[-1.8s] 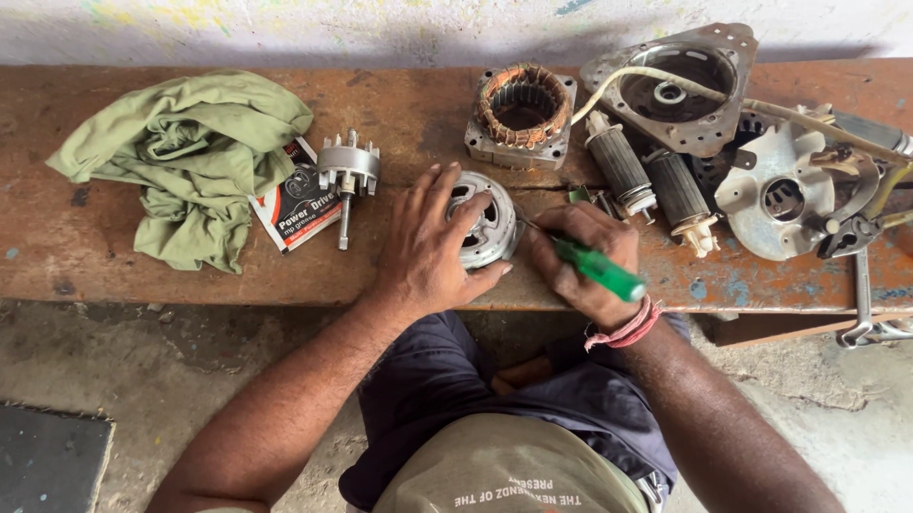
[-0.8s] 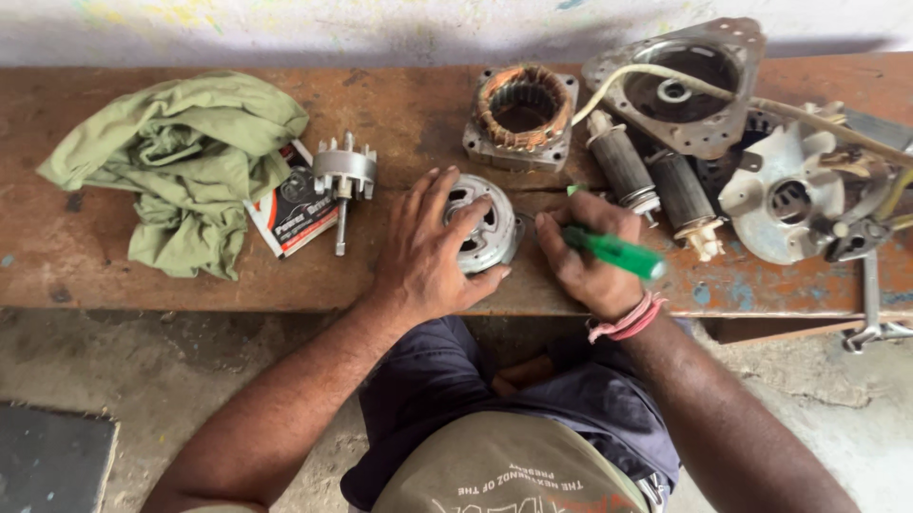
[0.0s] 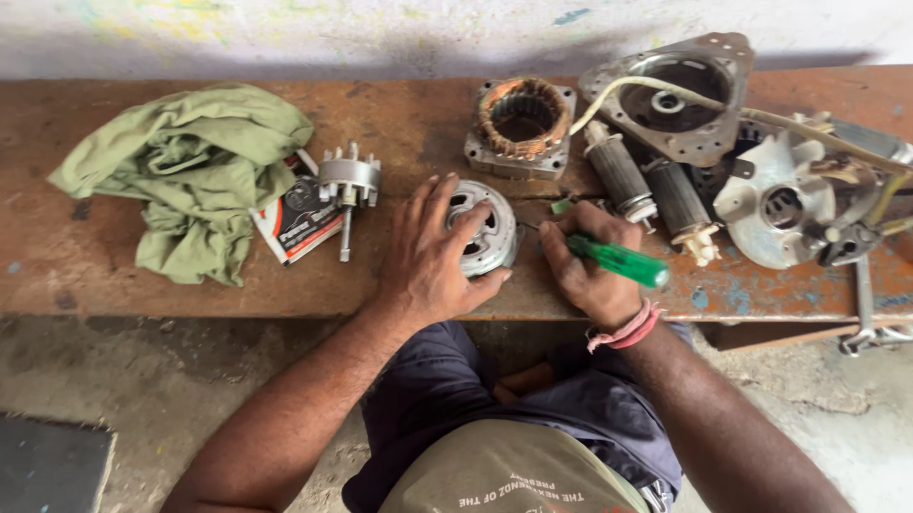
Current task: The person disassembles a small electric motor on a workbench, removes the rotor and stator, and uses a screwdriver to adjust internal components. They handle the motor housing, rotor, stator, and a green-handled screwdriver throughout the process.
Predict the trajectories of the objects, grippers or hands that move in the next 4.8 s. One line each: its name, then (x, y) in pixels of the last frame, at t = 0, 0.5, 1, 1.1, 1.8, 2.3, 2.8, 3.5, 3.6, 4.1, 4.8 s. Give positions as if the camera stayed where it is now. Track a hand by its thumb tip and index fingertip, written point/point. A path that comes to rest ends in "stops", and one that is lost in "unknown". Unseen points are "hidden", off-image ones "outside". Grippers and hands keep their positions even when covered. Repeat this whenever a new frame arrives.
green-handled screwdriver: (613, 259) (616, 252) (614, 251) (605, 246) (610, 248) (614, 250) (617, 251) (600, 242) (618, 246) (601, 247) (619, 251)

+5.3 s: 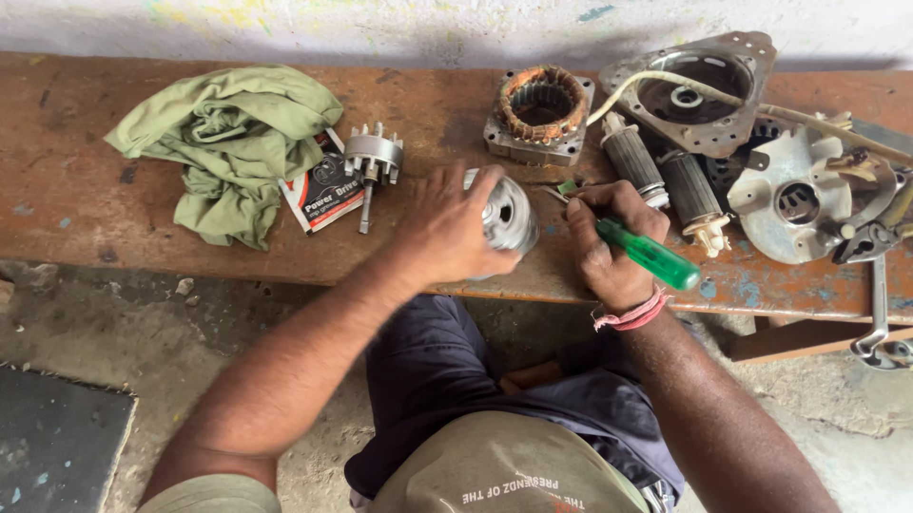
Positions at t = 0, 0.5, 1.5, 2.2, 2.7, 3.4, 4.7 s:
green-handled screwdriver: (642, 252) (613, 239) (607, 229) (606, 238) (624, 244) (607, 232) (596, 232)
right hand: (577, 205)/(586, 206) (552, 211)/(563, 212) (547, 215)/(559, 219) (548, 219)/(560, 224) (551, 217)/(562, 222) (549, 214)/(562, 221) (545, 214)/(555, 223)

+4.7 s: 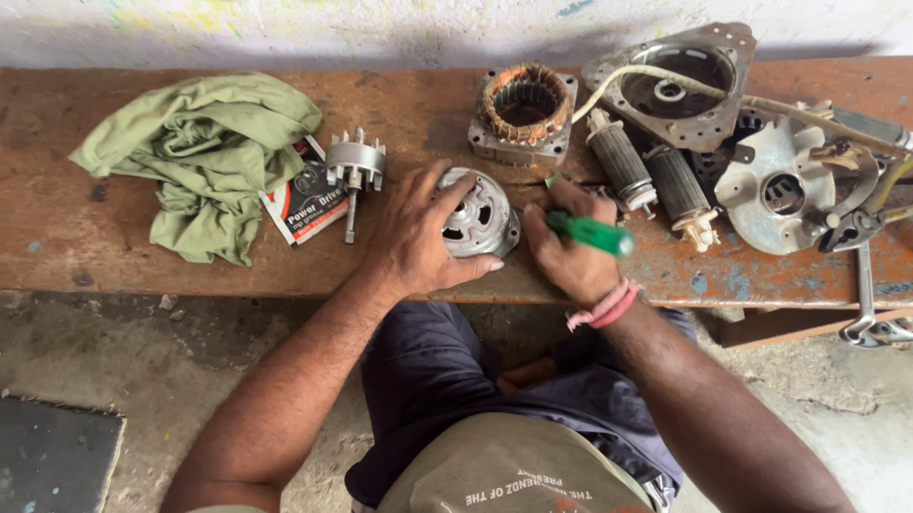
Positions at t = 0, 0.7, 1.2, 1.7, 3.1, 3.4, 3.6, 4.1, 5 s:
green-handled screwdriver: (586, 232) (602, 243) (601, 224) (610, 254) (715, 236) (906, 156) outside (910, 112) (910, 112)
small green sandpaper strip: (551, 181) (551, 181) (551, 181) (551, 181) (551, 181) (551, 181) (551, 181) (551, 181) (559, 222)
right hand: (535, 215)/(545, 224) (538, 213)/(553, 229) (542, 216)/(552, 228) (540, 218)/(546, 226) (623, 187)/(625, 189) outside (909, 135)/outside (756, 189)/(788, 163) (548, 214)/(559, 218)

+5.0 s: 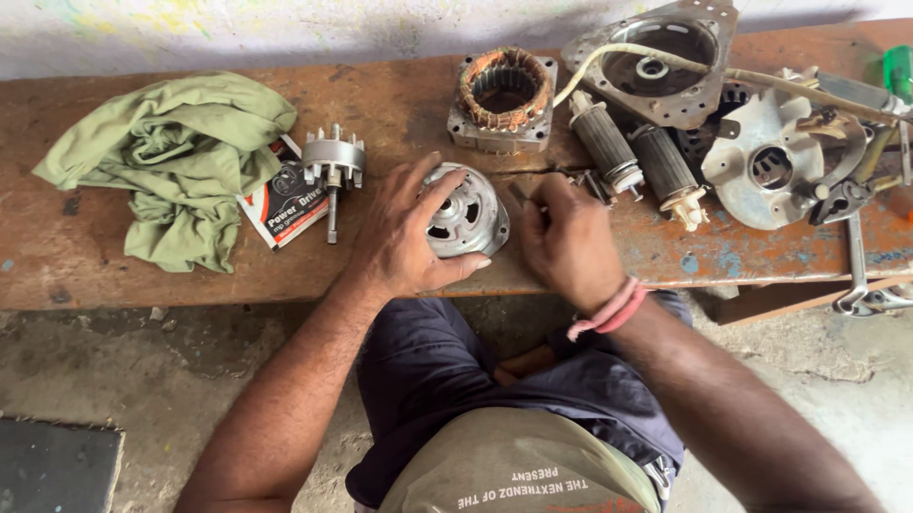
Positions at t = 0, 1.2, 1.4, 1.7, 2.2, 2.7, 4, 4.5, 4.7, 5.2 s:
round silver motor end cover: (461, 212) (456, 195) (450, 190) (457, 192) (472, 188) (466, 182) (470, 183) (458, 208) (467, 217) (495, 210)
small green sandpaper strip: (541, 209) (511, 197) (493, 190) (503, 193) (505, 187) (508, 182) (515, 190) (517, 193) (519, 195) (533, 180)
left hand: (481, 264)/(458, 172) (486, 248)/(436, 138) (486, 240)/(429, 136) (493, 246)/(447, 139) (501, 246)/(465, 138) (498, 241)/(452, 133) (499, 245)/(458, 138) (488, 255)/(416, 141) (469, 228)/(430, 187) (517, 234)/(469, 215)
right hand: (533, 202)/(544, 205) (526, 194)/(529, 183) (509, 185)/(522, 190) (517, 192)/(540, 202) (523, 177)/(547, 195) (516, 180)/(537, 190) (521, 176)/(543, 190) (528, 194)/(539, 195) (536, 181)/(546, 183) (546, 171)/(553, 166)

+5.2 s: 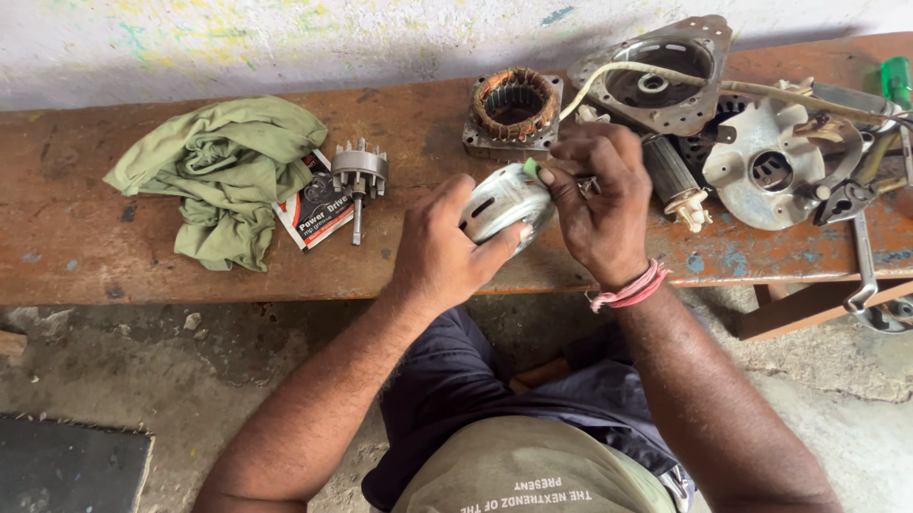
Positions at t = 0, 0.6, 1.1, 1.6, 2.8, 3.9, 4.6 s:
left hand: (524, 229)/(480, 213) (516, 215)/(482, 187) (520, 222)/(489, 197) (522, 224)/(490, 199) stops
right hand: (550, 172)/(556, 168) (540, 165)/(536, 167) (542, 175)/(540, 177) (539, 176)/(531, 177) (545, 179)/(538, 178) (545, 186)/(542, 190) (543, 196)/(543, 202)

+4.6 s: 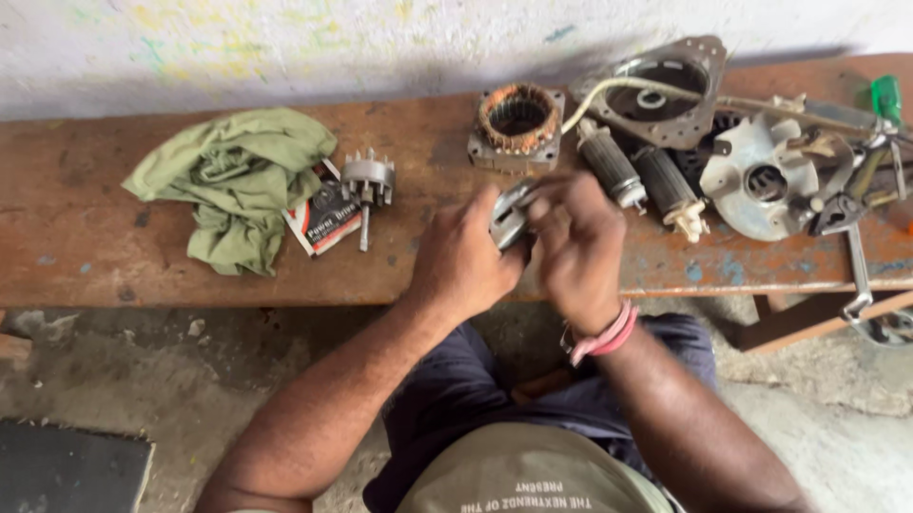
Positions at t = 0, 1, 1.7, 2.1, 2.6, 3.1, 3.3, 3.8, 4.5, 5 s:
round silver motor end cover: (511, 217) (497, 231) (489, 209) stops
small green sandpaper strip: hidden (538, 188) (527, 191) (526, 192) (484, 215) (506, 213) (528, 195) (520, 200) (525, 184) (529, 194)
left hand: (523, 237)/(501, 207) (512, 257)/(477, 242) (497, 236)/(477, 211) (500, 237)/(477, 213) (501, 237)/(483, 210) (501, 237)/(484, 209) (504, 239)/(482, 215) (502, 233)/(485, 203) stops
right hand: (546, 204)/(546, 211) (549, 200)/(544, 205) (523, 196)/(519, 194) (526, 197)/(523, 203) (516, 213)/(514, 212) (517, 211)/(514, 210) (526, 203)/(523, 201) (521, 208)/(523, 205) (530, 186)/(524, 189) (530, 191)/(526, 192)

